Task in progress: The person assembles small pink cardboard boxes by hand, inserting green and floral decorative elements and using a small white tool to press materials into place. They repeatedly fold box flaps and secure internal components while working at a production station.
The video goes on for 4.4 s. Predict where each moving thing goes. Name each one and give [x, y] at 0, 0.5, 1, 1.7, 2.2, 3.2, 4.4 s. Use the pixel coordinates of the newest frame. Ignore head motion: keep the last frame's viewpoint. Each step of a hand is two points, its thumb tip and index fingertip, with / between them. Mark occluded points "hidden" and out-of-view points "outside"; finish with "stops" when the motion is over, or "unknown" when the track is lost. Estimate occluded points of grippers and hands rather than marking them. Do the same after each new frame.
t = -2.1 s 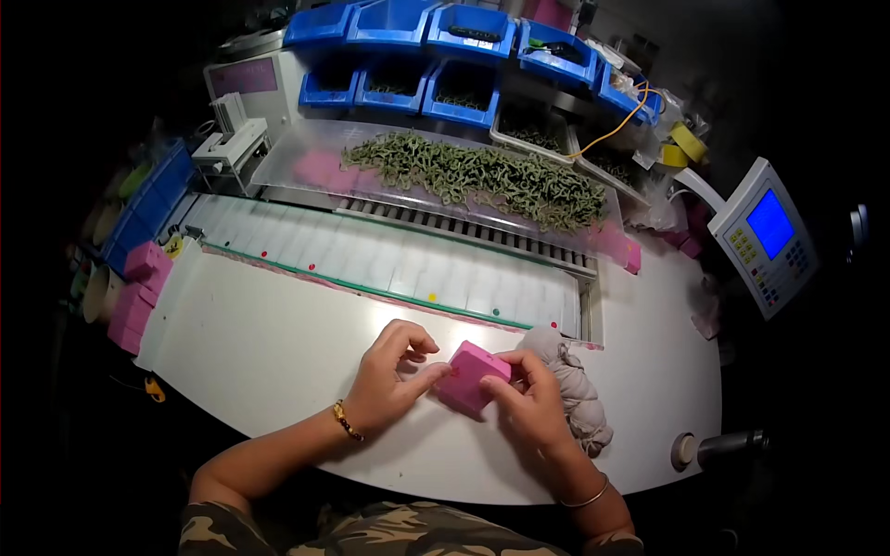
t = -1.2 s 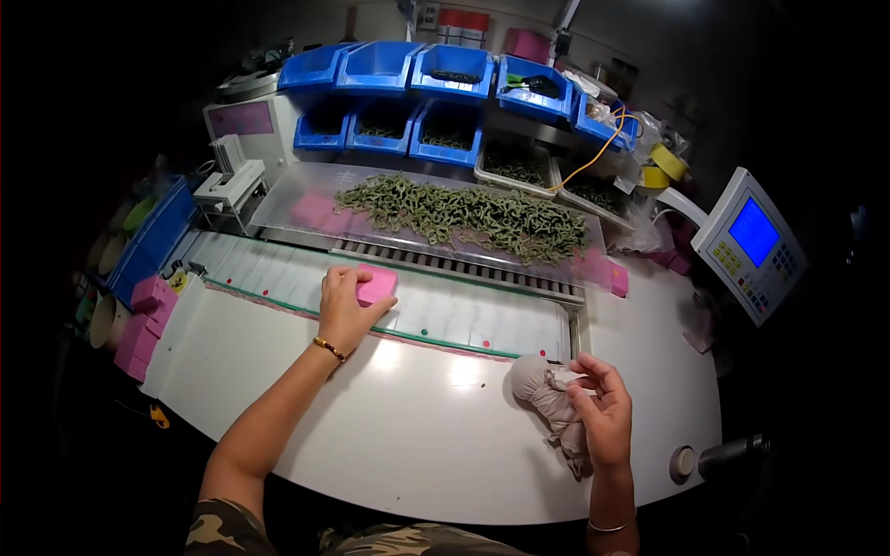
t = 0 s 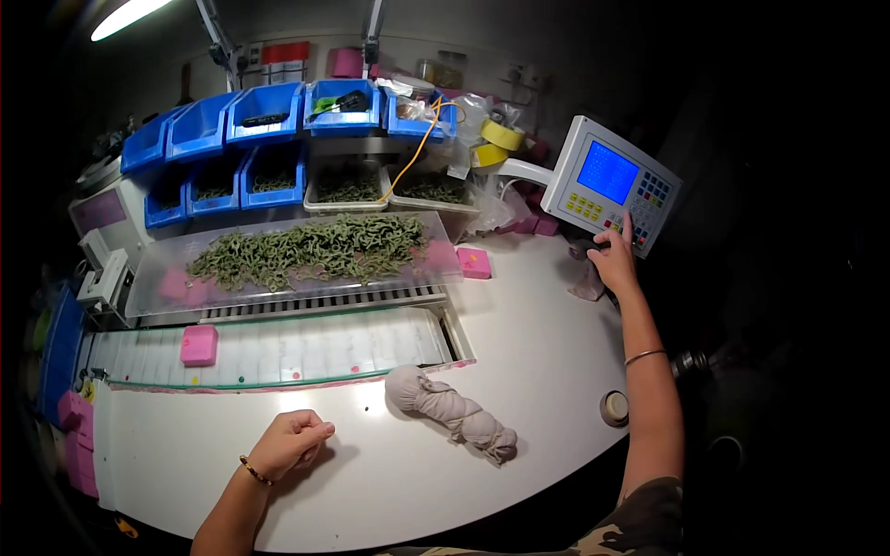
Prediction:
pink rubber mold block: [473, 263] [473, 263] [473, 263] [474, 266] [501, 319] [334, 469] [321, 460]
left hand: [329, 426]/[320, 440] [324, 423]/[316, 437] [327, 422]/[323, 434] [324, 418]/[325, 428] [338, 422]/[334, 432] [348, 475]/[351, 452] [315, 435]/[326, 429]
right hand: [589, 253]/[598, 242] [597, 250]/[606, 241] [581, 242]/[582, 239] [482, 280]/[477, 256] [508, 338]/[516, 310] [358, 471]/[348, 461] [331, 452]/[322, 433]

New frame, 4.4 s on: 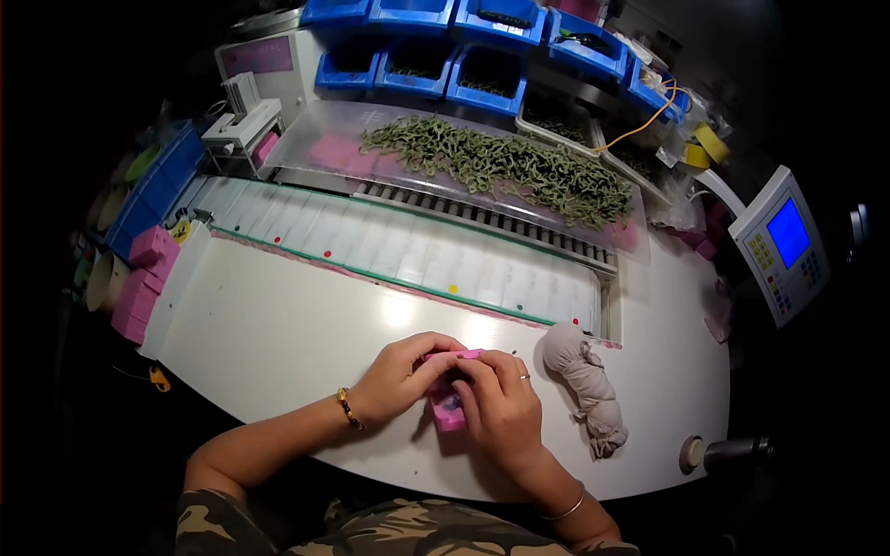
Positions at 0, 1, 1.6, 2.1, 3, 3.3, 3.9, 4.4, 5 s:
pink rubber mold block: [449, 389] [453, 391] [464, 386] [464, 403] stops
small green molded wax piece: hidden [457, 384] [481, 367] [517, 330] [486, 342] [486, 340] [498, 350] [515, 328] [520, 325]
left hand: [451, 359]/[462, 356] [452, 344]/[463, 351] [454, 348]/[458, 346] [504, 346]/[503, 319] [495, 356]/[496, 351] [493, 356]/[498, 347] [496, 361]/[512, 338] [504, 353]/[500, 336] [497, 343]/[495, 338]
right hand: [461, 383]/[466, 362] [460, 388]/[468, 374] [490, 375]/[505, 371] [542, 320]/[538, 323] [513, 359]/[517, 354] [528, 353]/[527, 368] [514, 351]/[510, 356] [528, 338]/[531, 337] [527, 345]/[536, 344]

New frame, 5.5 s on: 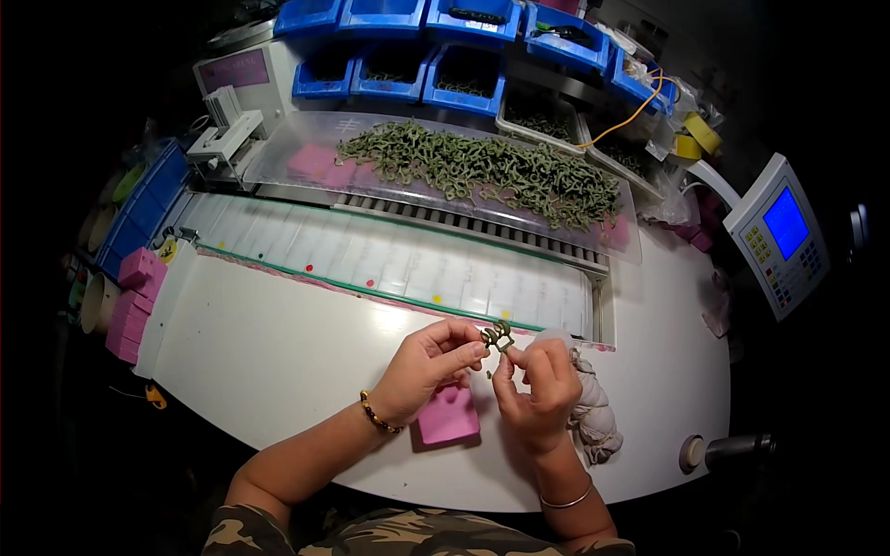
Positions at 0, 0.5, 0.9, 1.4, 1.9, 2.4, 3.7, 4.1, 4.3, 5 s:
twisted white cloth powder pouch: [588, 399] [588, 399] [588, 399] [588, 399] [588, 399] [588, 399] [588, 399] [566, 384] [546, 395] [488, 411]
small green molded wax piece: [496, 336] [494, 341] [500, 337] [498, 334] [597, 151] hidden hidden hidden hidden hidden
left hand: [475, 348]/[477, 343] [472, 350]/[474, 348] [470, 347]/[477, 343] [470, 339]/[472, 332] [446, 311]/[447, 304] [457, 442]/[454, 402] [436, 455]/[446, 361] [439, 457]/[446, 361] [438, 458]/[440, 359] [440, 457]/[439, 353]
right hand: [504, 360]/[512, 352] [503, 362]/[508, 358] [505, 362]/[514, 356] [510, 357]/[522, 351] [603, 165]/[605, 149] [537, 402]/[541, 375] [488, 460]/[481, 442] [577, 400]/[564, 352] [567, 415]/[555, 379] [518, 429]/[482, 402]

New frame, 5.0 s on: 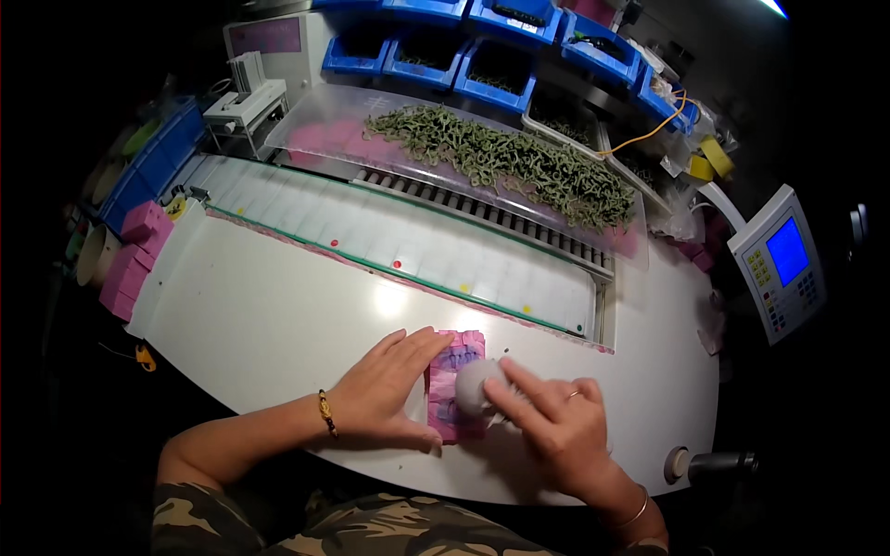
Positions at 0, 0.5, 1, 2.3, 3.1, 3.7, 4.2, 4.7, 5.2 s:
pink rubber mold block: [453, 386] [457, 387] [469, 366] [360, 219] [314, 177] stops
pink rubber mold block: [622, 242] [622, 242] [622, 242] [622, 242] [624, 246] [628, 262] [639, 324] [478, 380] [443, 414]
twisted white cloth powder pouch: [501, 395] [529, 346] [605, 401] stops
left hand: [438, 443]/[448, 336] [437, 441]/[437, 323] [435, 389]/[438, 353] [373, 235]/[352, 208] [483, 348]/[470, 356] [482, 343]/[470, 352] [494, 349]/[488, 351] [470, 402]/[465, 371] [448, 422]/[464, 396]
right hand: [521, 419]/[490, 387] [546, 371]/[516, 330] [529, 399]/[533, 349] [517, 350]/[517, 311] [609, 256]/[629, 230] [611, 270]/[628, 257] [625, 345]/[645, 306] [488, 408]/[501, 371] [470, 420]/[468, 408]

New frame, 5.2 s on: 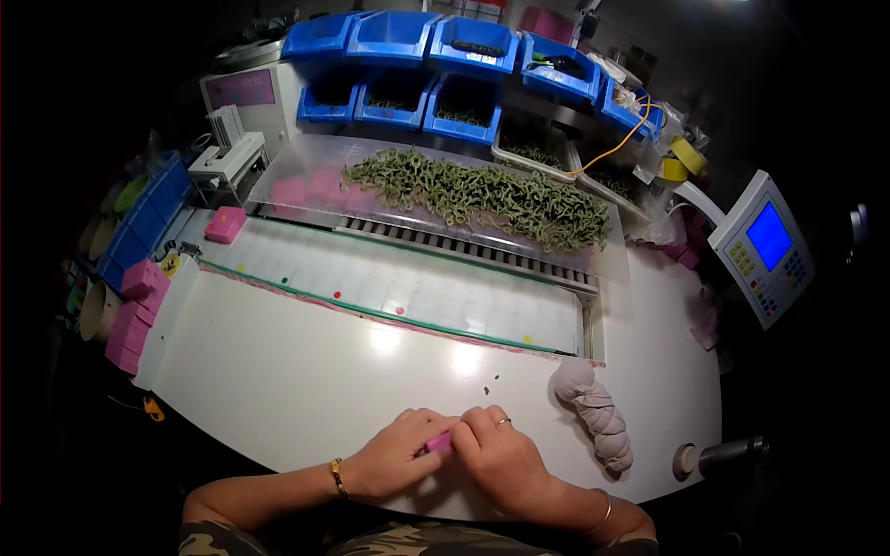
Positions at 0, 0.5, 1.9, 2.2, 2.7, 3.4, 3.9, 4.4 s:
pink rubber mold block: [441, 443] [452, 435] [443, 439] [446, 437] [449, 433] [478, 445] stops
small green molded wax piece: hidden [446, 415] [440, 428] [443, 427] [443, 438] [499, 361] [493, 356] [464, 361]
left hand: [448, 450]/[461, 424] [435, 391]/[447, 394] [435, 397]/[448, 396] [436, 394]/[449, 396] [433, 388]/[443, 386] [470, 416]/[473, 399] [466, 357]/[479, 352] [473, 372]/[476, 371]
right hand: [468, 446]/[465, 436] [473, 479]/[474, 472] [458, 429]/[457, 417] [457, 431]/[457, 425] [460, 442]/[459, 434] [518, 352]/[519, 338] [513, 356]/[514, 346] [484, 379]/[492, 368]

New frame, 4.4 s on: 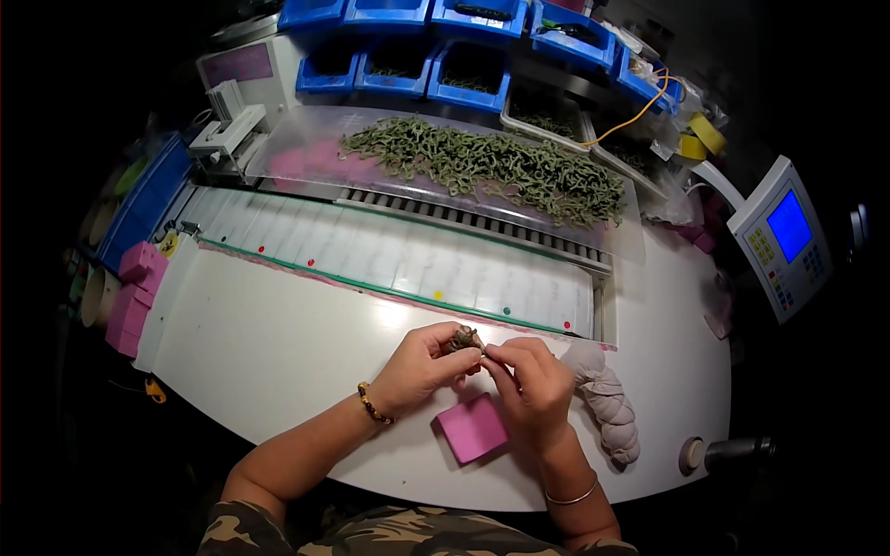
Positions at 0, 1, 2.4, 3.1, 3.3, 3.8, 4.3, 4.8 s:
pink rubber mold block: [473, 428] [473, 428] [473, 428] [479, 418] [471, 413] stops
twisted white cloth powder pouch: [605, 399] [605, 399] [605, 399] [605, 399] [605, 399] [605, 399] [605, 399] [584, 367]
small green molded wax piece: [466, 341] [472, 368] hidden hidden hidden hidden hidden hidden
left hand: [475, 352]/[479, 351] [470, 369]/[479, 358] [466, 350]/[468, 325] [477, 438]/[471, 404] [466, 399]/[457, 378] [456, 408]/[466, 358] [445, 466]/[463, 363] [447, 466]/[448, 347]
right hand: [487, 360]/[496, 349] [507, 355]/[502, 385] [680, 181]/[671, 176] [509, 439]/[520, 393] [481, 455]/[480, 421] [474, 465]/[470, 455] [538, 436]/[545, 392] [581, 397]/[578, 346]

